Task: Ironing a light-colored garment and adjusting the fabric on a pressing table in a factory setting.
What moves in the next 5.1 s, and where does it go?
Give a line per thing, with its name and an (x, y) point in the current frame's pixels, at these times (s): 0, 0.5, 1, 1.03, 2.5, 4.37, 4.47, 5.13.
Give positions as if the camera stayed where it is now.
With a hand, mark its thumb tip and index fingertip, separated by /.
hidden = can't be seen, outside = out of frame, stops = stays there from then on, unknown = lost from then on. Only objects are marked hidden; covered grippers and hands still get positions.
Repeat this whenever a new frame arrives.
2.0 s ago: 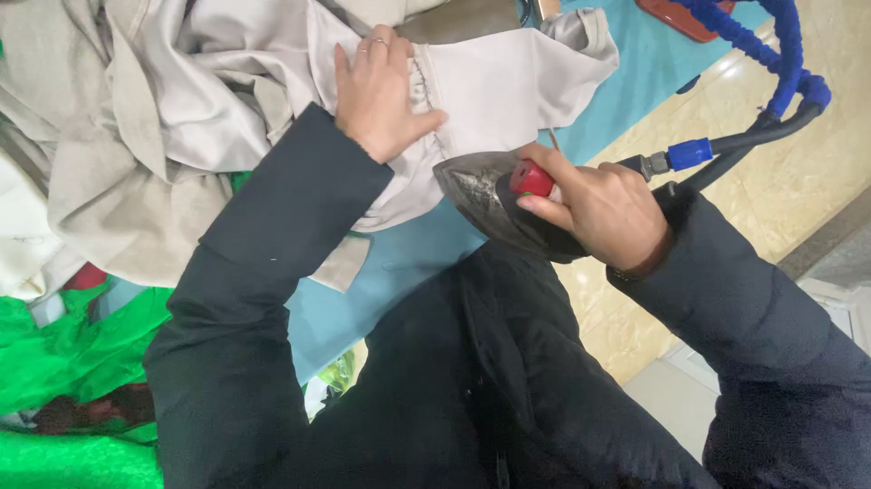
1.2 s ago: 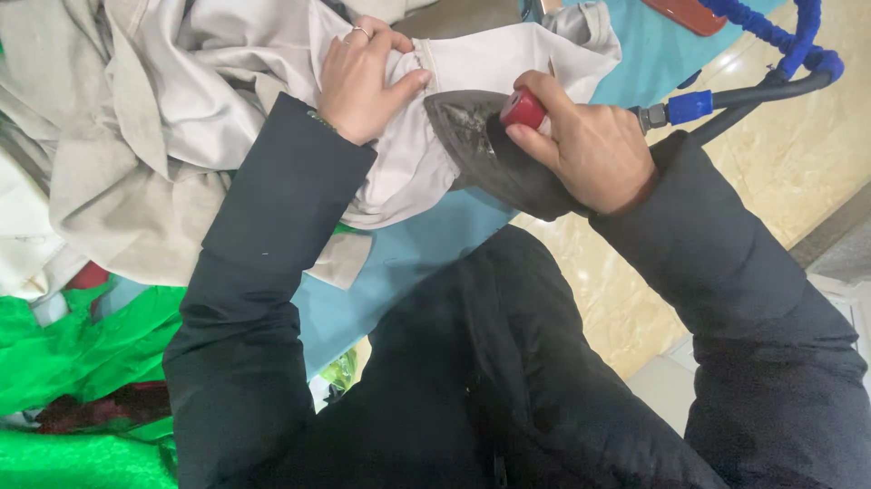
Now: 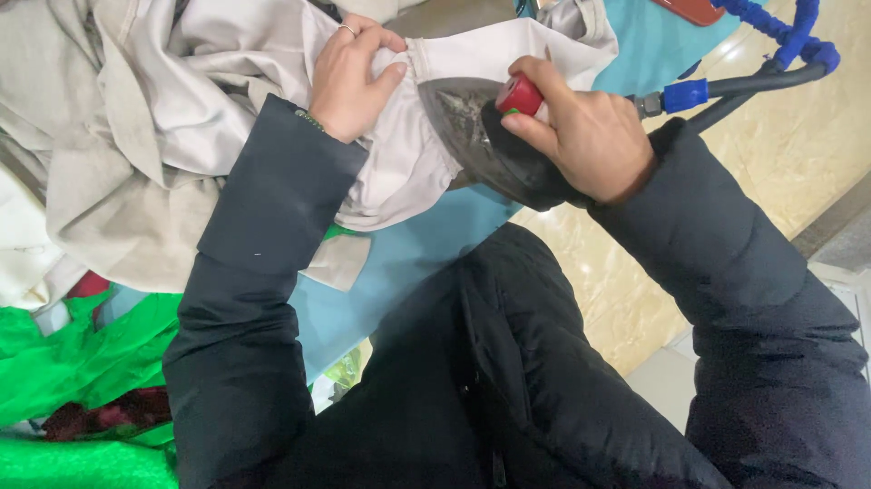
steam iron with red handle: (509, 136) (510, 181) (604, 174) (616, 167) outside stops
light beige garment: (359, 103) (363, 109) (381, 105) (381, 105) (395, 122) (371, 122) stops
left hand: (399, 66)/(400, 49) (399, 64)/(402, 50) (453, 109)/(406, 42) (457, 122)/(406, 42) (424, 149)/(405, 131) (363, 97)/(317, 46) (405, 82)/(386, 67) (319, 113)/(290, 129)
right hand: (506, 122)/(525, 69) (506, 186)/(513, 135) (606, 182)/(599, 125) (618, 170)/(612, 114) (625, 26)/outside (566, 13)/outside (565, 13)/outside (609, 57)/(603, 59)

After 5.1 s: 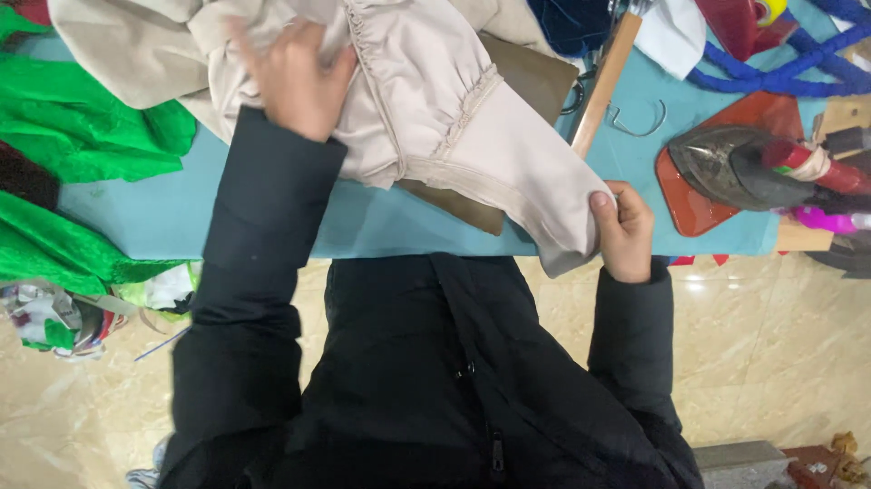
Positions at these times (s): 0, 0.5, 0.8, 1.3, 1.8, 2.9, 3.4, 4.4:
steam iron with red handle: (755, 168) (755, 168) (755, 168) (755, 168) (755, 168) (755, 168) (760, 168) (569, 187)
light beige garment: (395, 95) (412, 83) (424, 75) (426, 88) (434, 96) (439, 86) (445, 91) (437, 99)
olive-brown pressing pad: (483, 136) (483, 136) (462, 135) (450, 159) (422, 162) stops
right hand: (597, 196)/(593, 195) (581, 207)/(591, 180) (563, 78)/(560, 47) (543, 115)/(538, 121) (558, 108)/(565, 61) (475, 135)/(486, 127) (748, 167)/(818, 115) (560, 209)/(588, 176)

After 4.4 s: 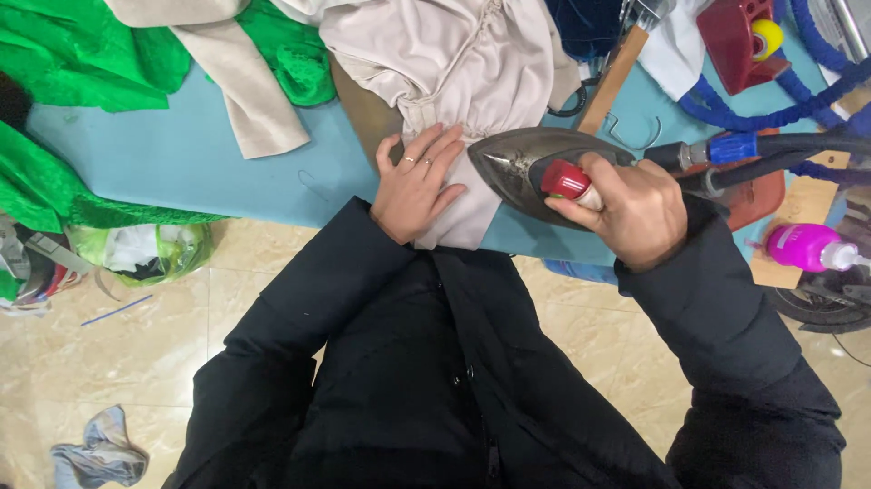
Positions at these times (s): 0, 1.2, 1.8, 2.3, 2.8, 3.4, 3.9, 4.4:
steam iron with red handle: (565, 177) (588, 183) (532, 170) (553, 166) (549, 182) (557, 173) (535, 162) (575, 176)
left hand: (469, 185)/(463, 142) (427, 155)/(427, 138) (426, 151)/(423, 137) (430, 158)/(427, 135) (430, 155)/(431, 136) (429, 160)/(434, 123) stops
right hand: (553, 198)/(585, 167) (574, 181)/(619, 156) (516, 184)/(566, 159) (548, 170)/(590, 141) (542, 193)/(583, 162) (551, 175)/(593, 155) (527, 166)/(566, 147) (566, 174)/(622, 160)

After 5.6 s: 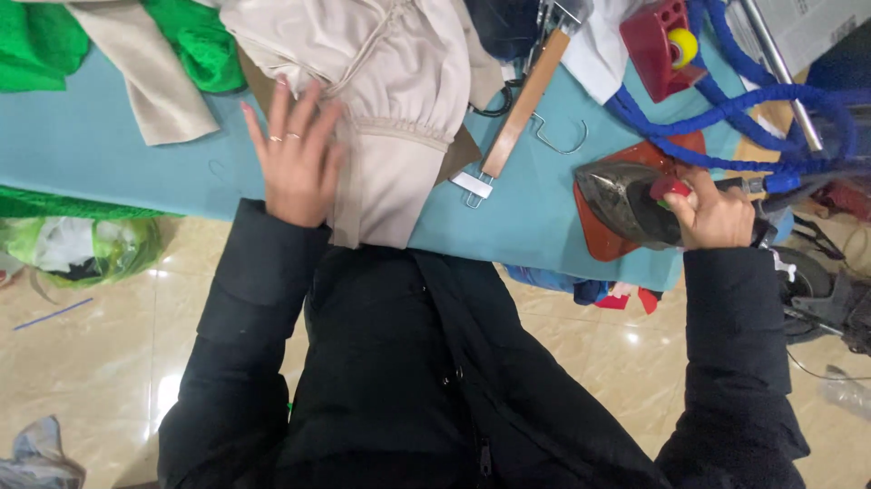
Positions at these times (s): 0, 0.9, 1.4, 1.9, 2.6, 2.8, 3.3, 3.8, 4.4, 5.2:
steam iron with red handle: (656, 204) (630, 202) (630, 202) (630, 202) (630, 202) (630, 202) (630, 202) (630, 202) (630, 202) (646, 202)
light beige garment: (370, 71) (355, 68) (342, 90) (382, 96) (367, 94) (359, 97) (359, 97) (356, 100) (358, 89) (360, 93)
left hand: (343, 140)/(339, 104) (236, 49)/(228, 27) (333, 20)/(334, 0) (385, 90)/(408, 66) (327, 174)/(321, 157) (310, 165)/(299, 162) (306, 157)/(282, 153) (378, 209)/(374, 161) (359, 200)/(348, 145) (339, 140)/(329, 142)
right hand: (665, 196)/(685, 167) (325, 210)/(328, 215) (398, 205)/(396, 205) (459, 209)/(464, 198) (423, 114)/(433, 107) (427, 114)/(433, 108) (428, 122)/(435, 109) (295, 94)/(281, 84) (403, 138)/(395, 89) (670, 189)/(684, 162)

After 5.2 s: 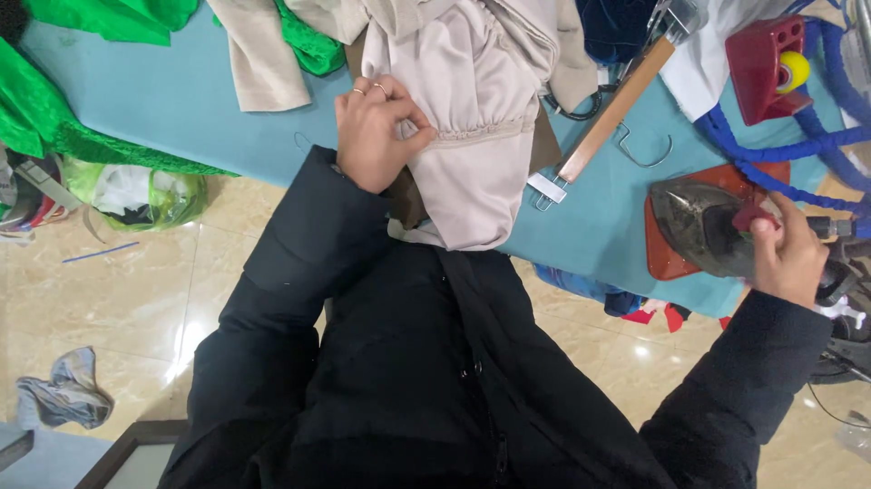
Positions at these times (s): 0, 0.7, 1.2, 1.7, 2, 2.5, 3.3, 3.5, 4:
steam iron with red handle: (728, 231) (666, 231) (590, 184) (575, 160) (589, 163) (541, 178) (557, 168) (571, 174) (503, 169)
left hand: (432, 130)/(422, 131) (477, 148)/(486, 132) (486, 116)/(484, 122) (462, 120)/(458, 117) (441, 130)/(439, 122) (430, 130)/(425, 131) (419, 138)/(440, 134) (405, 141)/(439, 135) (382, 134)/(391, 117)
right hand: (756, 221)/(774, 194) (681, 237)/(710, 199) (569, 211)/(614, 180) (551, 182)/(598, 152) (566, 174)/(617, 151) (516, 210)/(556, 171) (537, 176)/(587, 148) (553, 180)/(605, 154) (478, 201)/(519, 160)

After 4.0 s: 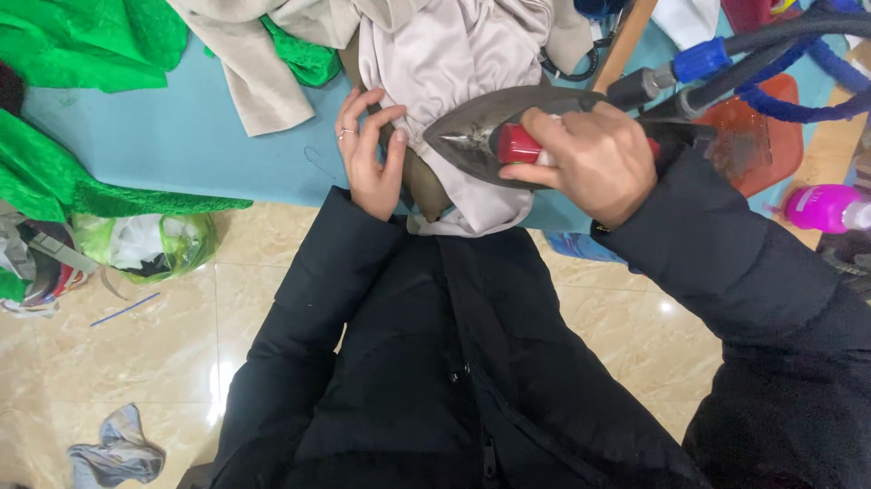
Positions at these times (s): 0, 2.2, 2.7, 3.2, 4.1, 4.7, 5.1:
steam iron with red handle: (524, 139) (732, 173) stops
light beige garment: (446, 61) (485, 43) (432, 23) (381, 19) (386, 26) (343, 17) (367, 25)
left hand: (396, 129)/(401, 111) outside unknown
right hand: (502, 177)/(538, 127) (613, 170)/(624, 151) (567, 162)/(563, 153) (536, 182)/(564, 145) (556, 144)/(566, 144) (603, 214)/(593, 214) (546, 199)/(550, 222)

